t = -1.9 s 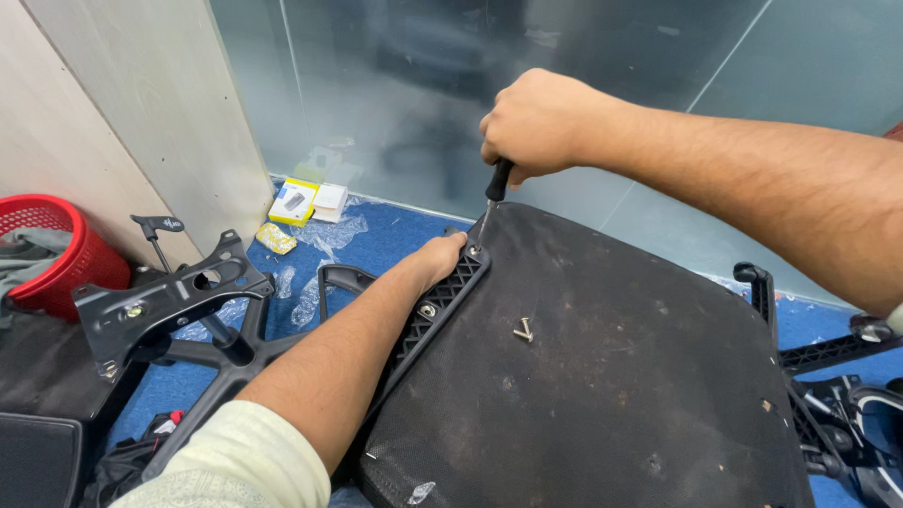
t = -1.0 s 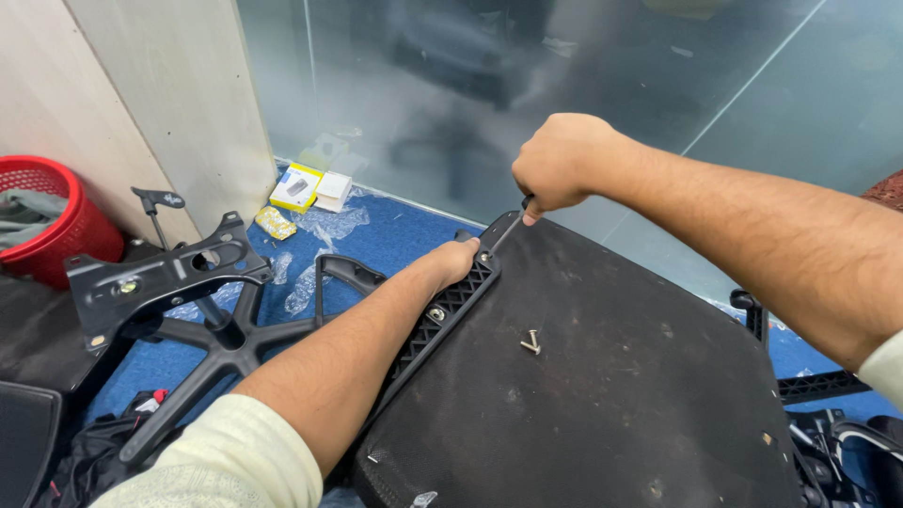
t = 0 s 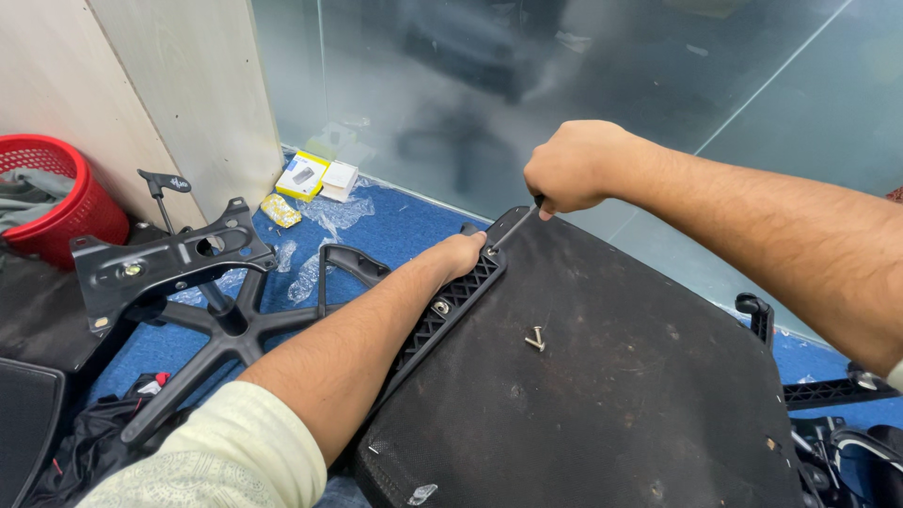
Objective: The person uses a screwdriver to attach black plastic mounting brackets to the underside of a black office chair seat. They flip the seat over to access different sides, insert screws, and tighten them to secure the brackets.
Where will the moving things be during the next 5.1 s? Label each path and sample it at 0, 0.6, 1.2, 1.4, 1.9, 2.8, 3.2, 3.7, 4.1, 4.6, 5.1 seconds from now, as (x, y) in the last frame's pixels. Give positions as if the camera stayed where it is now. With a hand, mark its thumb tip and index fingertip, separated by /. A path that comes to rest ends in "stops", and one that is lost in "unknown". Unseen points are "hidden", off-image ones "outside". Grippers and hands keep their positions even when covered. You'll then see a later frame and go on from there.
black-handled screwdriver: (540, 200) (548, 204) (536, 198) (546, 209) (553, 208) (541, 201) (538, 202) (541, 198) (543, 199) (535, 198) (563, 214)
left hand: (482, 231)/(470, 250) (478, 231)/(470, 251) (480, 234)/(474, 253) (483, 236)/(472, 253) (492, 245)/(497, 265) (489, 238)/(480, 251) (488, 239)/(479, 252) (488, 238)/(487, 256) (488, 238)/(481, 257) (487, 240)/(478, 255) (491, 246)/(497, 265)
right hand: (546, 219)/(561, 202) (564, 229)/(563, 208) (540, 222)/(548, 206) (543, 226)/(559, 214) (566, 226)/(544, 203) (554, 220)/(561, 202) (550, 225)/(553, 203) (553, 212)/(560, 190) (556, 214)/(570, 199) (547, 222)/(562, 195) (571, 243)/(581, 213)

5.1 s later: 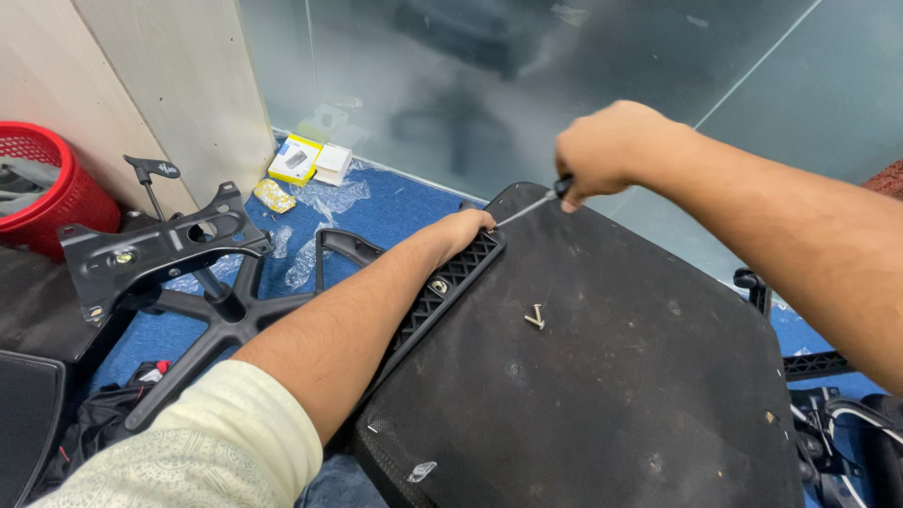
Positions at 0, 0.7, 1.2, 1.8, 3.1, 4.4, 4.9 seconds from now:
black-handled screwdriver: (562, 186) (620, 272) (651, 292) (629, 283) (610, 307) (480, 256) (466, 260)
black plastic lattice armrest bracket: (437, 289) (428, 294) (411, 300) (395, 301) (468, 261) (399, 307) (389, 315)
silver screw: (533, 322) (533, 322) (533, 322) (533, 322) (569, 294) (440, 277) (430, 283)
left hand: (489, 223)/(495, 243) (496, 224)/(490, 243) (484, 235)/(457, 240) (462, 234)/(427, 226) (574, 293)/(573, 284) (428, 253)/(421, 274) (414, 259)/(420, 287)
right hand: (570, 216)/(580, 185) (606, 277)/(620, 291) (634, 300)/(632, 299) (615, 293)/(613, 293) (586, 315)/(587, 315) (451, 282)/(465, 273) (444, 284)/(444, 281)

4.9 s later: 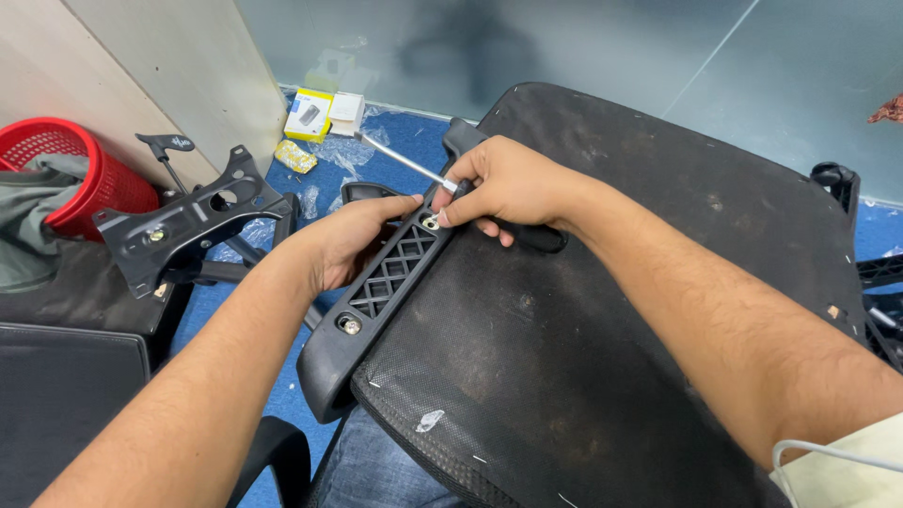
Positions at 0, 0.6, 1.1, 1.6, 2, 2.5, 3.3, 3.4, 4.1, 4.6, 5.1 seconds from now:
black-handled screwdriver: (463, 190) (461, 185) (469, 178) (492, 189) (510, 195) (521, 203) (527, 136) (526, 137) (525, 135) (473, 118) (464, 101)
left hand: (415, 201)/(427, 229) (423, 202)/(436, 229) (423, 198)/(437, 229) (437, 225)/(444, 238) (431, 218)/(441, 240) (431, 215)/(436, 240) (434, 207)/(442, 238) (434, 208)/(441, 240) (437, 213)/(442, 243) (435, 186)/(439, 171) (459, 183)/(457, 171)
right hand: (442, 219)/(443, 217) (437, 218)/(444, 215) (442, 200)/(444, 202) (495, 192)/(479, 181) (534, 226)/(505, 185) (563, 208)/(535, 181) (558, 58)/(575, 60) (556, 51)/(578, 64) (548, 37)/(583, 77) (480, 7)/(508, 9) (471, 33)/outside

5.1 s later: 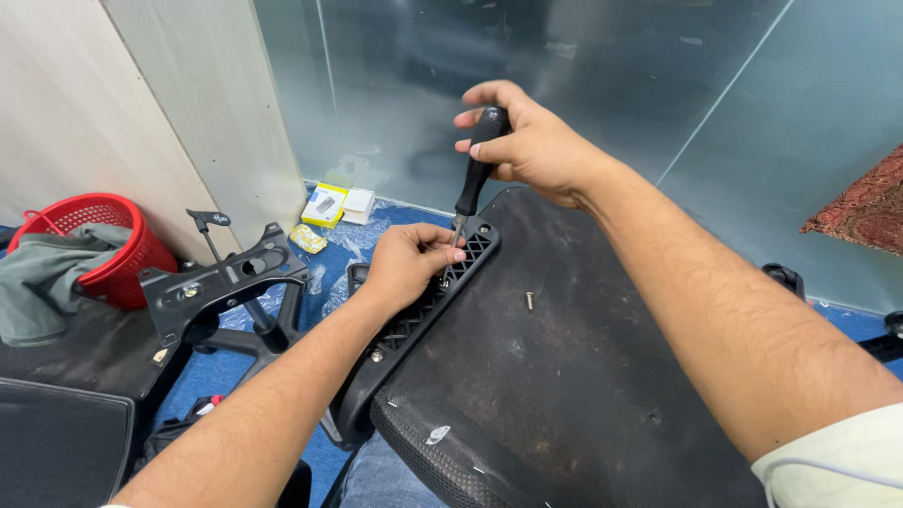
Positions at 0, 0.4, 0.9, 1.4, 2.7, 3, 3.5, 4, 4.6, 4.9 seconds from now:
black-handled screwdriver: (470, 193) (469, 199) (467, 204) (463, 202) (477, 210) (480, 205) (487, 210) (479, 202) stops
left hand: (459, 255)/(458, 246) (455, 257)/(462, 247) (454, 258)/(467, 249) (452, 260)/(467, 254) (453, 268)/(467, 265) (449, 272)/(451, 265) stops
right hand: (478, 150)/(469, 103) (456, 153)/(482, 139) (446, 160)/(485, 142) (445, 167)/(473, 129) (464, 162)/(502, 156) (466, 159)/(492, 138) (481, 168)/(520, 164) (469, 159)/(480, 142) (463, 165)/(486, 140) (462, 159)/(490, 139)

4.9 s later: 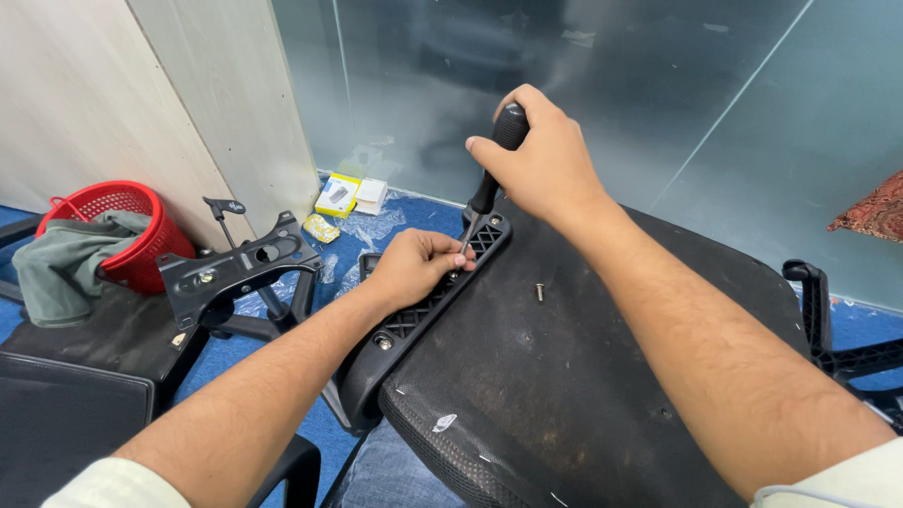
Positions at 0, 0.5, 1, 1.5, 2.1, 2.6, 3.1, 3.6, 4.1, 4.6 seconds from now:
black-handled screwdriver: (485, 192) (496, 195) (489, 193) (490, 187) (487, 189) (491, 198) (488, 193) (486, 192) (483, 192) (506, 192)
left hand: (462, 259)/(469, 254) (463, 264)/(466, 255) (460, 255)/(471, 253) (461, 253)/(466, 253) (465, 258)/(470, 254) (463, 257)/(469, 253) (457, 253)/(470, 252) (458, 254)/(470, 253) (461, 259)/(473, 256) (447, 264)/(447, 241)
right hand: (474, 146)/(502, 125) (487, 158)/(524, 140) (479, 155)/(505, 130) (496, 151)/(498, 99) (482, 159)/(488, 115) (480, 157)/(507, 142) (478, 154)/(516, 127) (474, 154)/(512, 131) (475, 161)/(488, 141) (490, 141)/(515, 147)

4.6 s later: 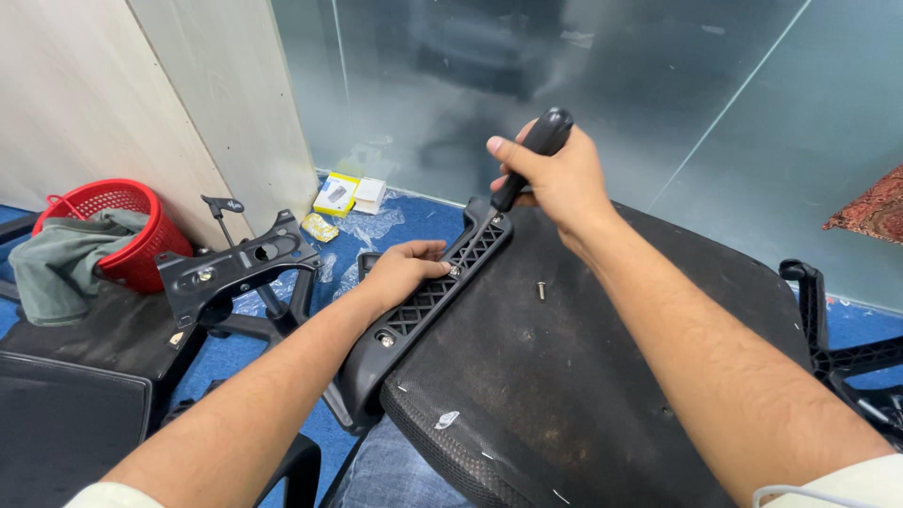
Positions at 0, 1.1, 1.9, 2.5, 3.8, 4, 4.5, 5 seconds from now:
black-handled screwdriver: (508, 190) (428, 246) (401, 250) (402, 244) (392, 226) (399, 224) (399, 224) (390, 222)
left hand: (449, 263)/(448, 241) (367, 341)/(406, 297) (369, 347)/(414, 302) (370, 340)/(410, 299) (422, 232)/(405, 271) (427, 245)/(412, 272) (437, 235)/(414, 259) (417, 220)/(411, 252)
right hand: (493, 140)/(517, 147) (419, 214)/(435, 162) (385, 236)/(398, 193) (385, 229)/(391, 183) (354, 187)/(375, 152) (383, 180)/(365, 125) (363, 179)/(403, 167) (384, 200)/(358, 144)

